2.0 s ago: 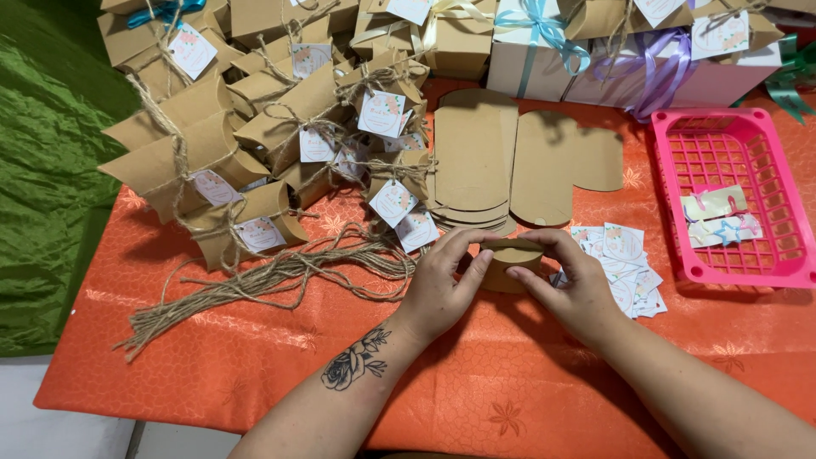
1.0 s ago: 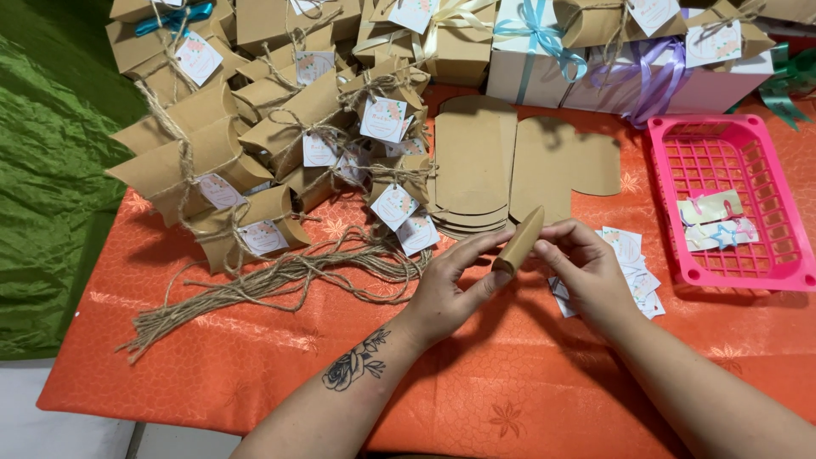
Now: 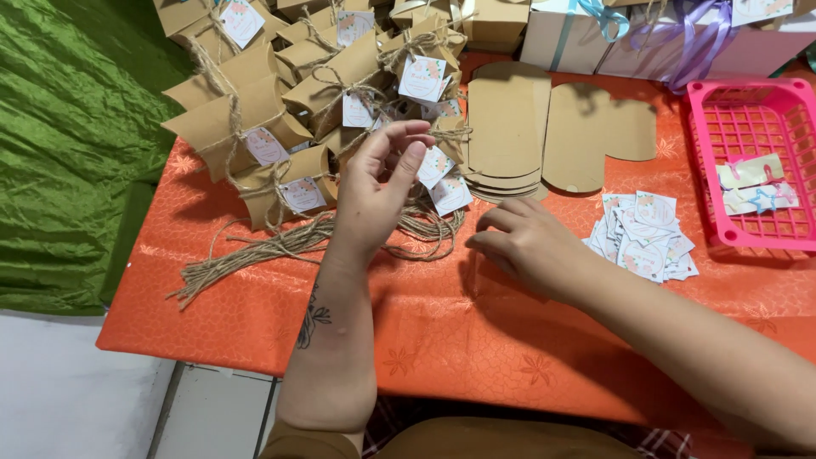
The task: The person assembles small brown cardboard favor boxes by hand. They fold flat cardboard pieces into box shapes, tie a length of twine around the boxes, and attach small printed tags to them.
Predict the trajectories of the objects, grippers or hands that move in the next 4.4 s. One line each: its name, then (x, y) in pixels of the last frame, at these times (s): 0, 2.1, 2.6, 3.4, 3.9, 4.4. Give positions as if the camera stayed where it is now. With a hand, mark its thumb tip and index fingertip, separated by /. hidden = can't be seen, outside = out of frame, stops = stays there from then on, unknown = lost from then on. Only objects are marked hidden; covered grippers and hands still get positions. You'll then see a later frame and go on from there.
length of jute twine: hidden (532, 145) (612, 220) (545, 229) (551, 221) (547, 227)
left hand: (422, 145)/(430, 125) (418, 195)/(433, 191) (402, 184)/(410, 179) (435, 193)/(441, 184) (499, 236)/(518, 228) (502, 231)/(517, 225)

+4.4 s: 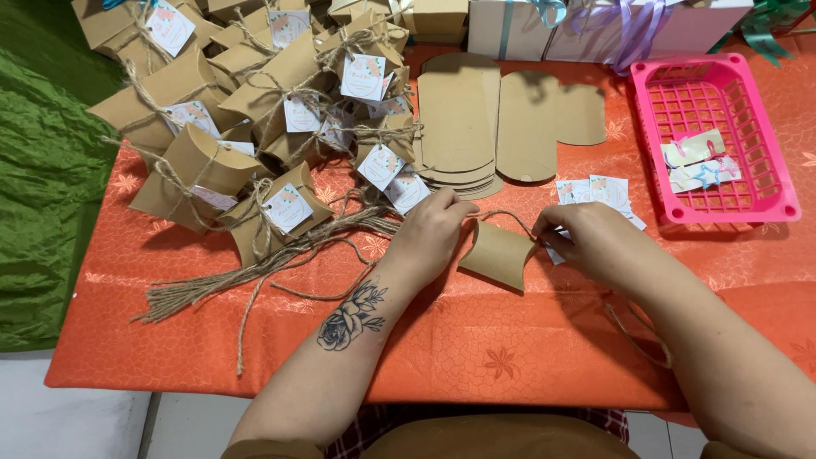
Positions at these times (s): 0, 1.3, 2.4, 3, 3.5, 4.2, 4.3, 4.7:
small brown cardboard pillow box: (497, 255) (491, 243) (494, 231) stops
length of jute twine: (505, 213) (456, 240) (477, 291) (478, 231) (527, 161) (547, 214) (548, 214) (552, 201)
left hand: (461, 220)/(475, 213) (445, 236)/(446, 237) (424, 210)/(463, 173) (446, 148)/(498, 76) (465, 96)/(492, 69) (464, 127)/(475, 113) (455, 133)/(474, 118) (497, 89)/(515, 74)
right hand: (547, 239)/(544, 237) (520, 272)/(514, 212) (533, 251)/(514, 240) (531, 253)/(516, 251) (573, 116)/(555, 95) (573, 117)/(559, 114) (571, 119)/(558, 117) (566, 91)/(555, 91)

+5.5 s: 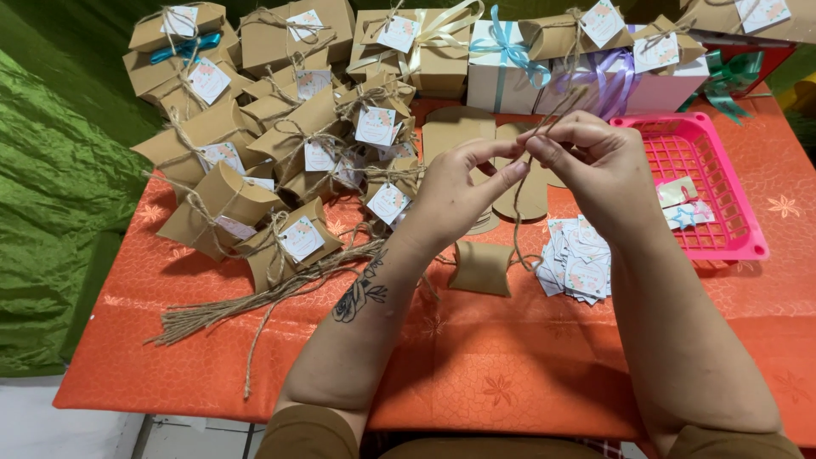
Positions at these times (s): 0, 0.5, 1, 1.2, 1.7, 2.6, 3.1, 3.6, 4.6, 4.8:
small brown cardboard pillow box: (482, 268) (482, 268) (495, 267) (493, 265) (494, 268) (489, 271) (490, 265) (492, 263) (503, 261) (503, 261)
length of jute twine: (518, 223) (519, 202) (525, 205) (523, 215) (524, 211) (515, 208) (516, 201) (504, 203) (506, 247) (507, 264)
left hand: (521, 163)/(524, 140) (527, 156)/(538, 152) (538, 161)/(554, 148) (540, 166)/(556, 153) (520, 161)/(537, 144) (499, 153)/(516, 143) (504, 162)/(524, 150) (510, 166)/(532, 164) (431, 158)/(449, 182) (410, 167)/(394, 197)
right hand: (528, 139)/(528, 139) (563, 193)/(542, 183) (511, 300)/(508, 253) (513, 289)/(499, 240) (516, 291)/(496, 247) (511, 296)/(498, 255) (512, 291)/(506, 253) (514, 288)/(494, 243) (590, 214)/(591, 234) (604, 233)/(596, 247)

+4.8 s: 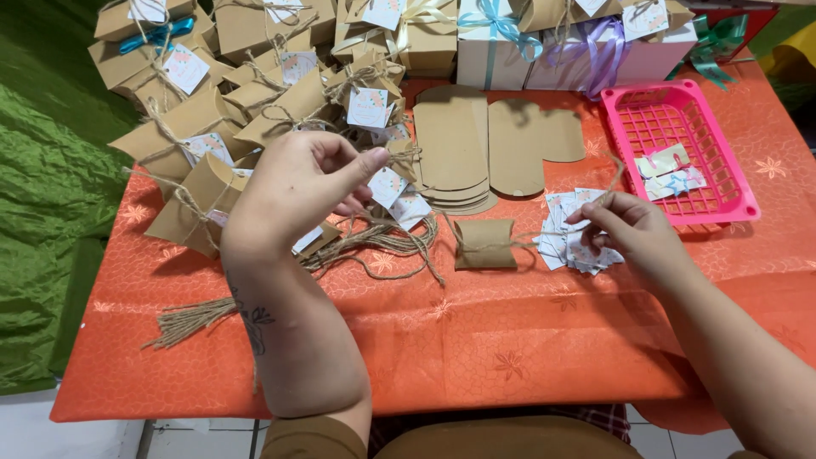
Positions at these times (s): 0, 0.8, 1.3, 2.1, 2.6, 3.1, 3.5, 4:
length of jute twine: (491, 246) (484, 264) (486, 240) (491, 259) (486, 233) (486, 231) (489, 239) (488, 238)
left hand: (385, 153)/(371, 185) (461, 281)/(455, 261) (459, 241)/(466, 234) (455, 245)/(456, 237) (441, 226)/(449, 223) (434, 228)/(427, 227) (459, 237)/(464, 227) (464, 234)/(470, 231)
right hand: (585, 209)/(578, 223) (513, 261)/(518, 251) (519, 238)/(519, 233) (520, 232)/(518, 230) (522, 233)/(521, 230) (541, 228)/(537, 223) (527, 236)/(517, 229) (527, 233)/(514, 233)

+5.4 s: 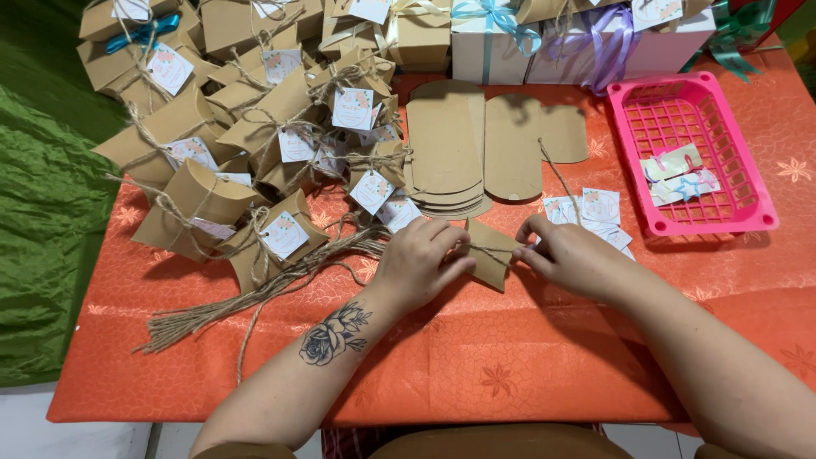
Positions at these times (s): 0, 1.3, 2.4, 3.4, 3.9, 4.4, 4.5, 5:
small brown cardboard pillow box: (488, 252) (479, 235) (497, 234) (495, 243) (498, 240) (504, 243) (503, 242) (494, 249)
length of jute twine: (490, 250) (478, 225) (498, 225) (493, 242) (496, 240) (499, 233) (497, 232) (491, 241)
left hand: (474, 260)/(468, 242) (446, 235)/(460, 213) (464, 239)/(470, 244) (465, 266)/(467, 277) (466, 252)/(461, 262) (472, 252)/(471, 267) (470, 248)/(470, 262) (462, 246)/(467, 261)
right hand: (521, 252)/(520, 244) (518, 235)/(495, 238) (503, 241)/(484, 232) (505, 249)/(488, 231) (510, 238)/(493, 228) (500, 244)/(479, 244) (495, 249)/(476, 251) (492, 255)/(480, 244)

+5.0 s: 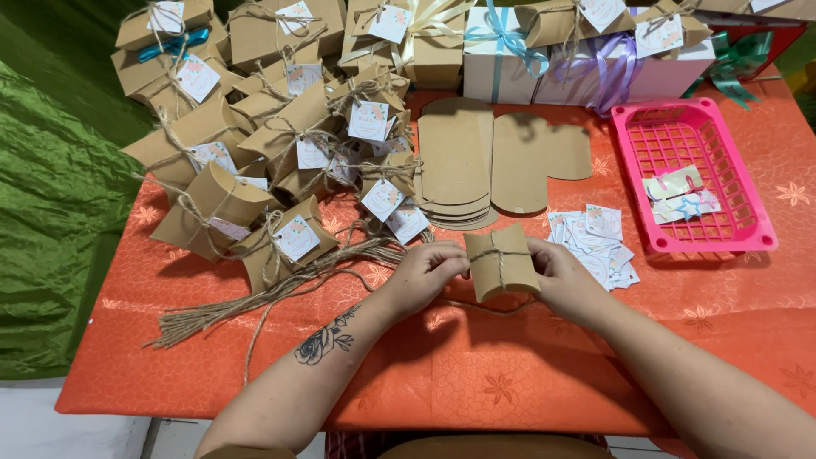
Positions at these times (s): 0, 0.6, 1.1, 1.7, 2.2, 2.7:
small brown cardboard pillow box: (501, 263) (490, 272) (488, 281) (484, 287) (489, 284) (491, 287)
length of jute twine: (498, 255) (491, 267) (487, 275) (483, 282) (491, 279) (482, 277)
left hand: (469, 259)/(474, 274) (469, 273)/(458, 280) (462, 254)/(465, 246) (478, 302)/(478, 260) (492, 301)/(488, 248) (474, 268)/(471, 267)
right hand: (499, 269)/(487, 258) (510, 272)/(503, 235) (501, 291)/(492, 255) (530, 247)/(508, 243) (509, 262)/(499, 269) (553, 248)/(554, 215)

